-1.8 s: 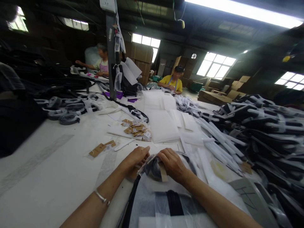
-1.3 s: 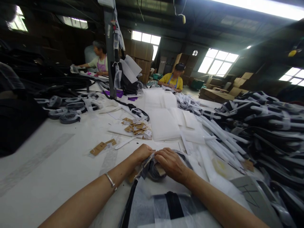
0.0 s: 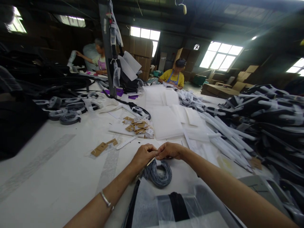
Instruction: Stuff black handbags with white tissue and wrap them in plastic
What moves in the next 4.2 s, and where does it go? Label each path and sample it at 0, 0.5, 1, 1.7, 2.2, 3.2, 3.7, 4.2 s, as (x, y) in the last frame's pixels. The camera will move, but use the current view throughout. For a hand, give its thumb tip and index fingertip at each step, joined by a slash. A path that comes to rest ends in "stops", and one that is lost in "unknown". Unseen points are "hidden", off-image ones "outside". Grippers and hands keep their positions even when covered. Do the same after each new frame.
coiled strap in translucent wrap: (160, 172) (168, 171) (173, 183) (169, 186) (166, 176) (164, 167) (164, 171) (165, 178)
left hand: (158, 153)/(158, 155) (162, 159)/(159, 164) (169, 178)/(165, 171) (163, 176)/(164, 171) (165, 170)/(162, 168) (156, 162)/(159, 162) unknown
right hand: (157, 160)/(161, 156) (162, 160)/(165, 154) (169, 174)/(166, 168) (172, 185)/(160, 176) (236, 177)/(221, 154) outside outside (176, 179)/(178, 185)

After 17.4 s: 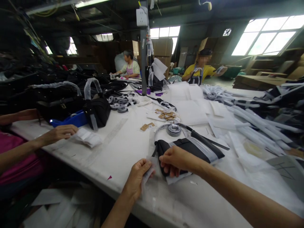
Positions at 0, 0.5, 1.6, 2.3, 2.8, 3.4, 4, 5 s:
black handbag with protective wrapping: (188, 154) (182, 164) (201, 169) (203, 161) (206, 165) (205, 166) (204, 163) (202, 159)
small translucent white sleeve: (147, 177) (141, 214) hidden outside outside outside outside (185, 195)
left hand: (153, 162)/(150, 165) (149, 189)/(146, 195) (190, 223)/(181, 225) (192, 227)/outside (160, 224)/(161, 225) outside (175, 214)/(173, 210) (183, 201)/(186, 198)
right hand: (160, 152)/(164, 161) (150, 155)/(155, 164) (209, 169)/(201, 171) (199, 208)/(195, 213) (191, 209)/(190, 205) (189, 208)/(188, 204) (188, 204)/(184, 197) (188, 191)/(186, 196)

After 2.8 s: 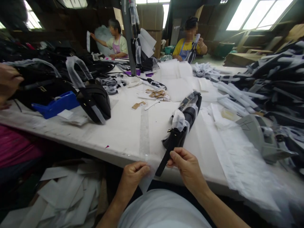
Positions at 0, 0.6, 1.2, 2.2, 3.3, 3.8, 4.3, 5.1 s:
small translucent white sleeve: (148, 175) (144, 183) (157, 168) (167, 146) hidden hidden hidden (170, 150)
left hand: (150, 167)/(151, 169) (145, 178)/(147, 177) (160, 158)/(159, 158) (166, 150)/(168, 147) unknown
right hand: (171, 152)/(171, 152) (169, 150)/(169, 150) (169, 149)/(167, 148) (170, 143)/(169, 147) (206, 137)/(201, 142) (281, 139)/(279, 143) (295, 165)/(295, 170) (173, 142)/(180, 150)

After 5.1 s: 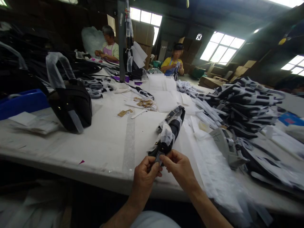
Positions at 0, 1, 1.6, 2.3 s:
small translucent white sleeve: (158, 163) (155, 179) (157, 167) (154, 176)
left hand: (160, 161)/(159, 165) (158, 160)/(160, 171) (158, 166)/(159, 166) (159, 166)/(160, 168)
right hand: (161, 155)/(167, 164) (157, 158)/(161, 165) (170, 164)/(168, 164) (162, 161)/(168, 167)

